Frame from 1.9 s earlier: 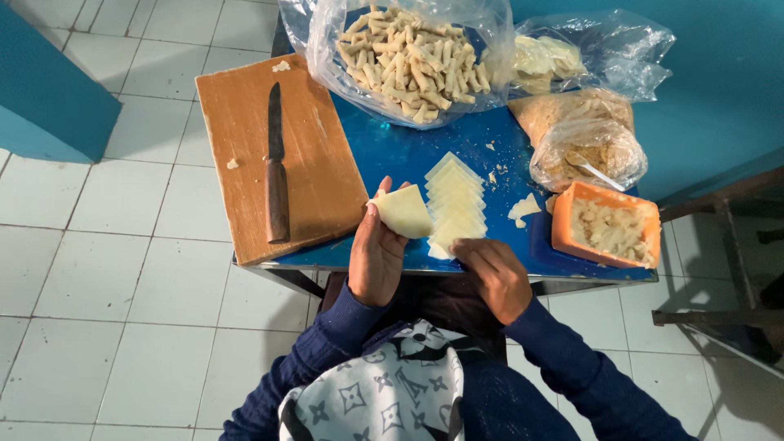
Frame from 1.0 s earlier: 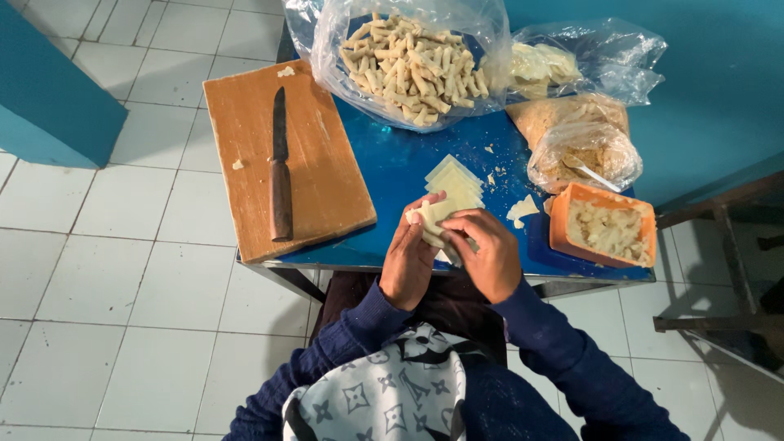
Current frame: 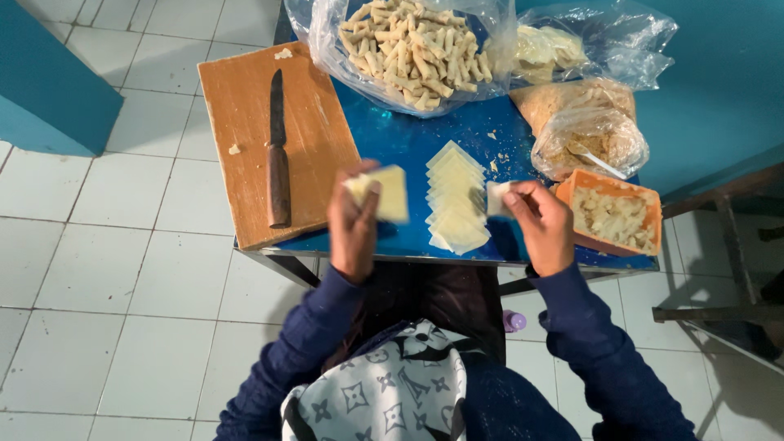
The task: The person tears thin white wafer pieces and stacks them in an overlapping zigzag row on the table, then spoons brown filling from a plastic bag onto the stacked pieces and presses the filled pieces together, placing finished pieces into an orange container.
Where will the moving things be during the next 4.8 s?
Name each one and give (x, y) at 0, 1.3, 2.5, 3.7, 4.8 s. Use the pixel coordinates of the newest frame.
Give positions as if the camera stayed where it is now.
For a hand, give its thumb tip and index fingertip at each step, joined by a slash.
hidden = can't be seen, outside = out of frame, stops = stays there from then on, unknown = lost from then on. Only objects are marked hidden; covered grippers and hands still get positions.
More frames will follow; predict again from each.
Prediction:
stack of pale fan-shaped wrappers: (382, 194) (327, 176) stops
left hand: (376, 186)/(374, 171) (437, 270)/(447, 241) (437, 272)/(447, 240) (442, 276)/(447, 241) (454, 275)/(447, 241)
right hand: (510, 199)/(508, 200) (592, 245)/(592, 212) (607, 260)/(630, 221) (504, 242)/(468, 216) (496, 220)/(451, 189)

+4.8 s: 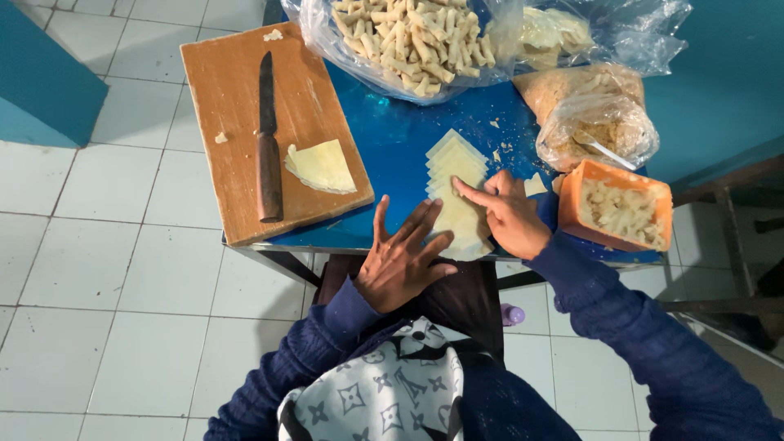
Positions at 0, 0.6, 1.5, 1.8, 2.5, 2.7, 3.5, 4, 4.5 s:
small white plastic spoon: (609, 153) (609, 153) (609, 153) (609, 153) (609, 153) (609, 153) (600, 144) (595, 139) (601, 145)
left hand: (453, 269)/(446, 235) (452, 241)/(446, 193) (459, 220)/(443, 184) (461, 224)/(444, 192) (461, 225)/(442, 195) (462, 222)/(444, 191) (445, 226)/(439, 185) (439, 237)/(425, 219) (432, 244)/(422, 239)
right hand: (495, 213)/(450, 181) (511, 210)/(464, 185) (510, 168)/(483, 144) (493, 169)/(461, 142) (499, 148)/(449, 124) (494, 139)/(458, 112) (552, 175)/(524, 157) (601, 137)/(598, 139) (610, 149)/(613, 145)

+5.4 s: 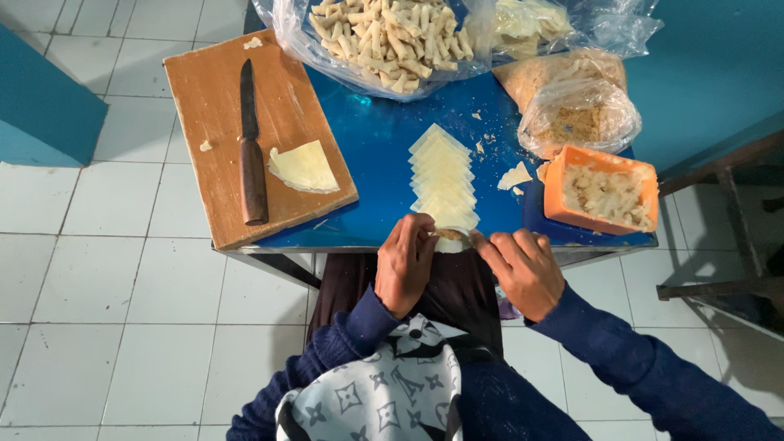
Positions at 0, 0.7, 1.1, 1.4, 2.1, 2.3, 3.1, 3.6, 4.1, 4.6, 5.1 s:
small white plastic spoon: (466, 235) (545, 175) (594, 138) (594, 138) (594, 138) (594, 138) (594, 138) (594, 138) (594, 138) (590, 131) (588, 126)
thin pale pastry wrapper: (448, 236) (454, 235) (454, 230) (452, 231) (449, 231) (449, 229) (444, 222) (444, 219) (446, 202) (552, 21) hidden
left hand: (434, 238)/(429, 225) (441, 252)/(443, 230) (437, 246)/(441, 232) (439, 246)/(444, 232) (444, 237)/(442, 232) (444, 231)/(441, 228) (444, 228)/(444, 216) (442, 240)/(437, 219) (454, 262)/(458, 224) (455, 265)/(463, 229) (427, 229)/(418, 225)
right hand: (497, 254)/(476, 230) (581, 129)/(575, 119) (478, 263)/(481, 238) (454, 252)/(465, 233) (457, 237)/(460, 227) (454, 232)/(460, 223) (454, 227)/(463, 219) (470, 226)/(449, 205) (456, 206)/(440, 164) (558, 45)/(551, 19) (604, 125)/(601, 128)

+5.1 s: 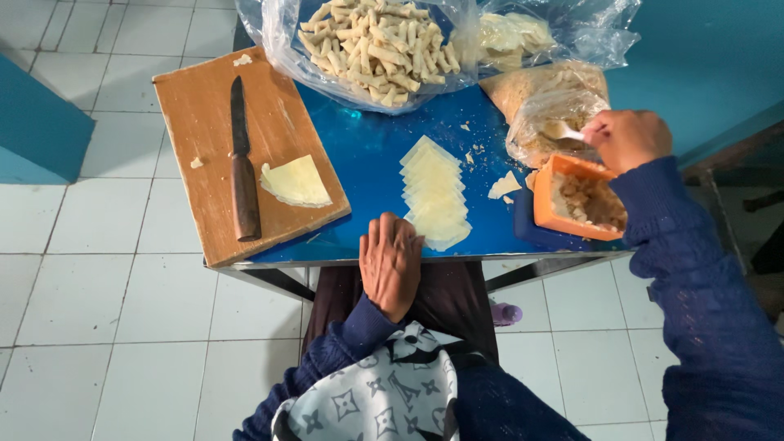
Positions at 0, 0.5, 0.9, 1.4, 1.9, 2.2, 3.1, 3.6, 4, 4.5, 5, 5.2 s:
small white plastic spoon: (573, 134) (578, 138) (495, 191) (455, 229) (568, 154) (581, 139) stops
left hand: (419, 239)/(410, 234) (418, 238)/(412, 234) (422, 238)/(415, 239) (421, 243)/(409, 223) (433, 239)/(427, 223) (437, 252)/(428, 226) (442, 258)/(435, 226) (441, 254)/(438, 230) (429, 231)/(431, 226) (434, 238)/(430, 230) (430, 225)/(430, 225) (433, 228)/(431, 220)
right hand: (589, 132)/(586, 135) (597, 138)/(590, 132) (524, 197)/(513, 193) (484, 235)/(479, 227) (588, 169)/(587, 168) (487, 235)/(481, 220) (461, 243)/(457, 223) (454, 228)/(445, 224) (450, 228)/(447, 219) (445, 234)/(444, 223) (444, 236)/(447, 223) (445, 227)/(448, 218)

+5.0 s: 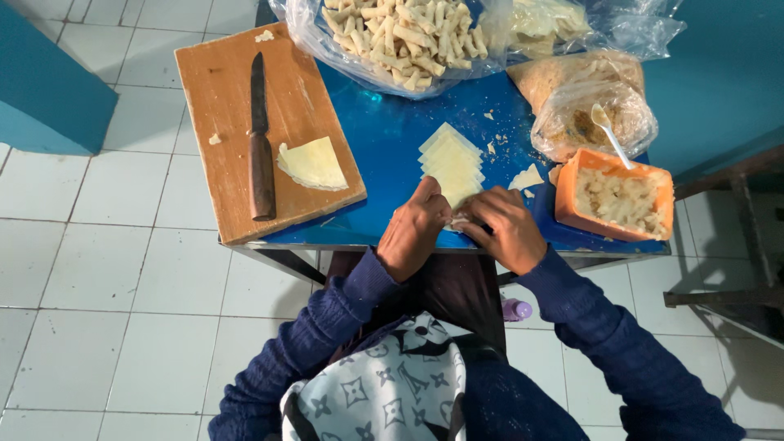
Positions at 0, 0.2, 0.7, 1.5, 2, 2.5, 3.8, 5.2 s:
small white plastic spoon: (610, 134) (610, 134) (610, 134) (610, 134) (610, 134) (612, 133) (626, 136) (581, 153)
thin pale pastry wrapper: (456, 219) (453, 216) (453, 215) (448, 193) (438, 96) hidden hidden hidden
left hand: (445, 215)/(445, 215) (447, 219)/(446, 211) (448, 220)/(445, 210) (454, 250)/(455, 217) (469, 255)/(476, 218) (445, 226)/(438, 209) (436, 216)/(437, 211) (445, 220)/(446, 200)
right hand: (458, 227)/(462, 214) (459, 218)/(463, 209) (460, 219)/(464, 205) (481, 200)/(445, 175) (448, 82)/(443, 49) (610, 127)/(615, 128) (639, 138)/(641, 136) (591, 176)/(585, 171)

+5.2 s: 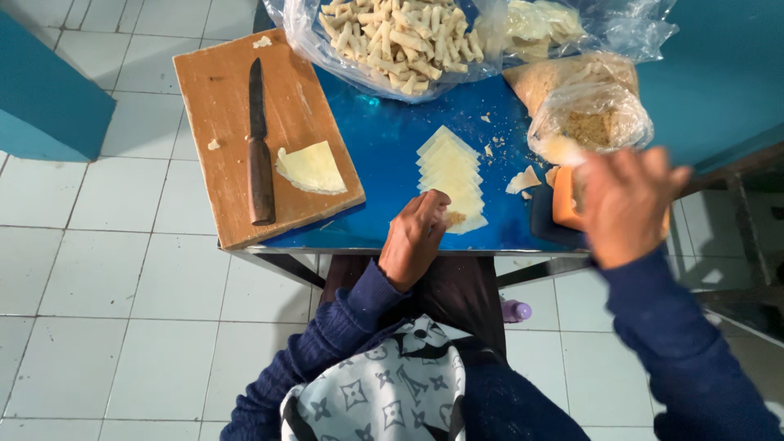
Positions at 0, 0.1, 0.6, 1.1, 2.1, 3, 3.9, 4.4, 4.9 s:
small white plastic spoon: (578, 154) (614, 137) (611, 137) (611, 137) (611, 137) (611, 137) (611, 137) (611, 137) (604, 132)
thin pale pastry wrapper: (459, 217) (460, 217) (461, 214) (456, 215) (456, 210) (451, 208) (450, 185) (428, 50) hidden
left hand: (444, 222)/(444, 203) (448, 230)/(446, 205) (441, 220)/(446, 203) (444, 229)/(449, 217) (455, 217)/(448, 207) (447, 205)/(446, 202) (457, 243)/(456, 208) (468, 246)/(470, 210) (459, 237)/(460, 210)
right hand: (588, 177)/(582, 173) (630, 151)/(625, 143) (488, 251)/(480, 229) (467, 225)/(462, 211) (462, 210)/(465, 204) (456, 212)/(464, 205) (484, 190)/(453, 164) (453, 60)/(454, 14) (603, 142)/(616, 142)

